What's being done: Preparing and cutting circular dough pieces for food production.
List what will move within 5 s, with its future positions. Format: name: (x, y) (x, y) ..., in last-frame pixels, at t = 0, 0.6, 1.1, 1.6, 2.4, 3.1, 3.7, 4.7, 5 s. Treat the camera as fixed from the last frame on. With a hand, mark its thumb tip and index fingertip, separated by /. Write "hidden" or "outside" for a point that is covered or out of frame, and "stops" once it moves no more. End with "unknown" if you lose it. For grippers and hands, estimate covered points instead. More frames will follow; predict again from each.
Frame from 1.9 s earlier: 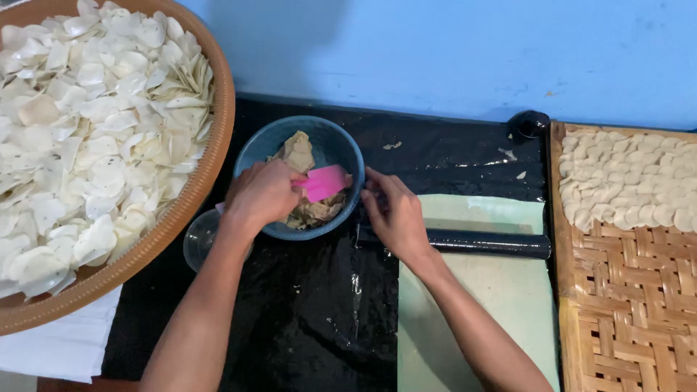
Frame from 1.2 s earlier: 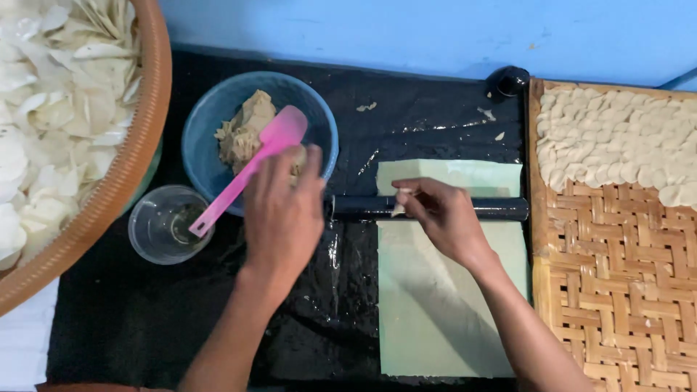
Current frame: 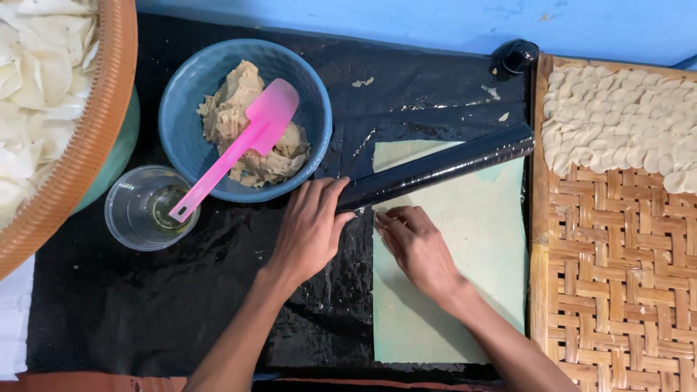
black rolling pin: (429, 170) (417, 219) (420, 196) (428, 204) (417, 189) (418, 236) (417, 181) (424, 204) (423, 178)
left hand: (350, 214)/(345, 177) (360, 238)/(357, 206) (381, 184)/(356, 141) (360, 225)/(360, 190) (360, 217)/(362, 181) (354, 252)/(361, 221) (378, 174)/(357, 133) (356, 227)/(360, 188) (381, 156)/(366, 124)
right hand: (380, 231)/(378, 215) (417, 207)/(420, 172) (426, 151)/(444, 112) (394, 338)/(385, 262) (412, 163)/(429, 119) (417, 253)/(436, 208) (426, 157)/(439, 122) (435, 220)/(456, 178) (430, 152)/(451, 117)

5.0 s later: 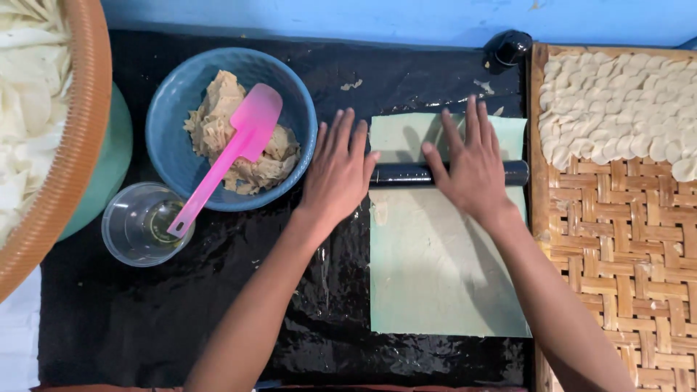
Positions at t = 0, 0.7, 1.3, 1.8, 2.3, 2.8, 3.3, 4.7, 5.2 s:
pink spatula: (232, 152) (232, 152) (232, 152) (232, 152) (232, 152) (232, 152) (232, 152) (252, 154) (358, 207)
black rolling pin: (425, 175) (426, 206) (434, 200) (434, 229) (431, 214) (438, 259) (437, 253) (330, 180) (330, 180)
green sheet covered in thin dough: (449, 223) (449, 223) (449, 223) (449, 223) (449, 223) (449, 223) (451, 213) (435, 235) (454, 237)
left hand: (378, 158)/(360, 126) (380, 241)/(360, 199) (381, 171)/(358, 135) (386, 245)/(365, 200) (390, 214)/(367, 172) (388, 292)/(377, 251) (390, 275)/(388, 241) (257, 168)/(232, 171) (364, 224)/(354, 210)
right hand: (427, 150)/(447, 113) (439, 226)/(461, 182) (438, 177)/(457, 134) (447, 241)/(469, 201) (448, 208)/(460, 172) (449, 295)/(468, 250) (440, 322)/(470, 245) (490, 139)/(474, 124) (505, 150)/(478, 129)

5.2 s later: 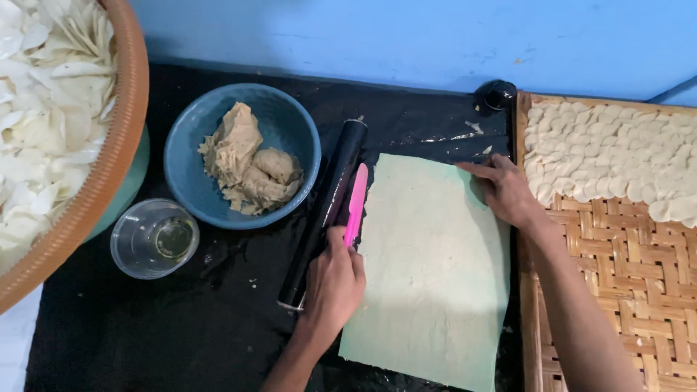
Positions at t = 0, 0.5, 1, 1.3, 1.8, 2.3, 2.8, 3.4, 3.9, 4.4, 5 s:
pink spatula: (350, 234) (354, 242) (343, 239) (353, 221) (352, 212) (349, 266) (342, 270) (344, 298) (347, 319) (324, 311) (311, 314)
left hand: (354, 250)/(345, 236) (358, 242)/(347, 246) (350, 237)/(339, 248) (360, 218)/(349, 232) (362, 210)/(352, 223) (357, 266)/(345, 280) (350, 267)/(339, 278) (351, 296)/(341, 309) (353, 317)/(344, 332) (331, 302)/(328, 315) (309, 300)/(323, 330)
right hand: (488, 185)/(462, 165) (483, 184)/(460, 166) (485, 185)/(461, 168) (487, 183)/(463, 167) (487, 183)/(462, 167) (484, 183)/(461, 166) (485, 182)/(462, 166) (488, 180)/(462, 162) (485, 178)/(461, 164) (484, 179)/(461, 164) (368, 207)/(363, 185)

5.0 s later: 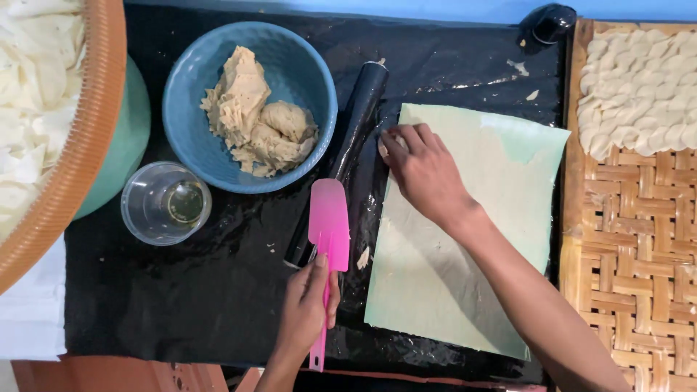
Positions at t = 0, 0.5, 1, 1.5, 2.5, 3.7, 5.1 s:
pink spatula: (325, 270) (320, 265) (335, 269) (343, 267) (223, 178) (262, 152) (249, 150)
dough trimming scrap: (383, 147) (435, 155) (488, 163) (541, 170) hidden (479, 174) (491, 175)
left hand: (321, 258)/(335, 288) (318, 258)/(331, 285) (342, 261)/(348, 285) (350, 259)/(350, 274) (240, 156)/(239, 170) (284, 134)/(278, 142) (344, 207)/(326, 176)
right hand: (389, 161)/(385, 134) (389, 264)/(361, 235) (496, 190)/(483, 169) (530, 164)/(535, 157) (466, 142)/(466, 112) (333, 138)/(347, 96) (490, 191)/(487, 174)

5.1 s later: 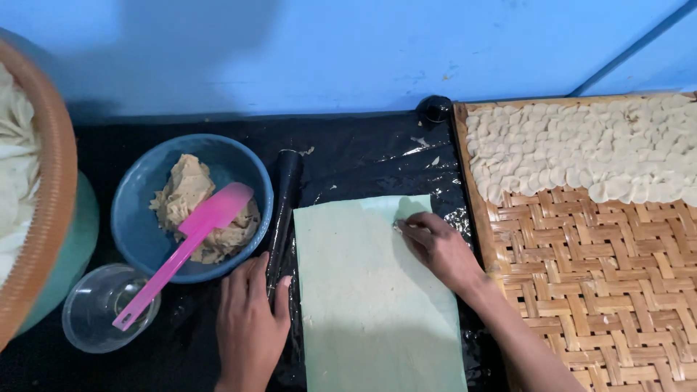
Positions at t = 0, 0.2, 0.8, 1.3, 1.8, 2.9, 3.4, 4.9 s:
black rolling pin: (274, 245) (273, 251) (315, 245) (352, 250) (354, 273) (356, 291) (357, 271) (353, 246)
green sheet covered in thin dough: (378, 303) (378, 303) (360, 314) (347, 321) stops
dough trimming scrap: (400, 228) (402, 230) (378, 227) stops
left hand: (285, 282)/(264, 257) (284, 276)/(253, 250) (317, 281)/(290, 252) (339, 266)/(347, 236) (361, 293)/(349, 251) (355, 309)/(354, 271) (379, 263)/(353, 221) (367, 246)/(349, 207)
right hand: (410, 240)/(404, 227) (418, 245)/(403, 225) (402, 217)/(406, 204) (400, 223)/(401, 195) (401, 255)/(409, 216) (400, 288)/(410, 246) (395, 245)/(396, 210) (388, 233)/(396, 195)

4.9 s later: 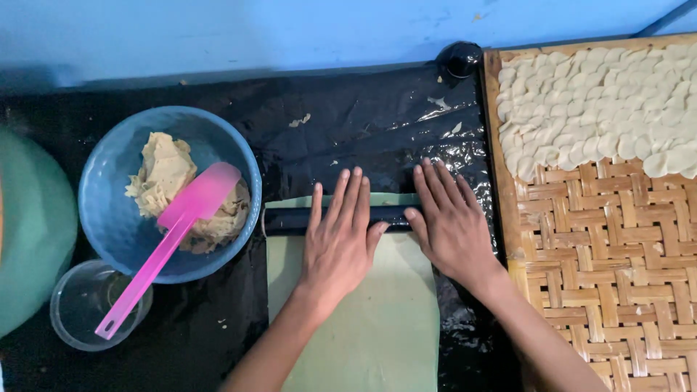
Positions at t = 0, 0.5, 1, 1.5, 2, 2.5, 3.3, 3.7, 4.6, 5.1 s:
black rolling pin: (368, 219) (369, 203) (377, 256) (373, 222) (375, 234) (372, 223) (371, 194) (374, 176) (406, 125) (383, 131)
dough trimming scrap: (400, 216) (400, 216) (400, 216) (400, 216) (400, 216) (400, 216) hidden hidden (449, 154) (444, 236)
left hand: (383, 225)/(364, 180) (390, 211)/(379, 169) (382, 274)/(378, 238) (390, 202)/(364, 158) (389, 224)/(365, 183) (396, 209)/(369, 158) (389, 166)/(366, 128) (395, 148)/(377, 119) (392, 114)/(370, 113) (347, 133)/(334, 139)
right hand: (409, 211)/(421, 166) (428, 148)/(433, 126) (428, 248)/(436, 219) (418, 185)/(421, 146) (412, 237)/(421, 197) (408, 218)/(423, 175) (406, 165)/(411, 131) (415, 127)/(424, 100) (429, 148)/(429, 130) (442, 204)/(432, 195)

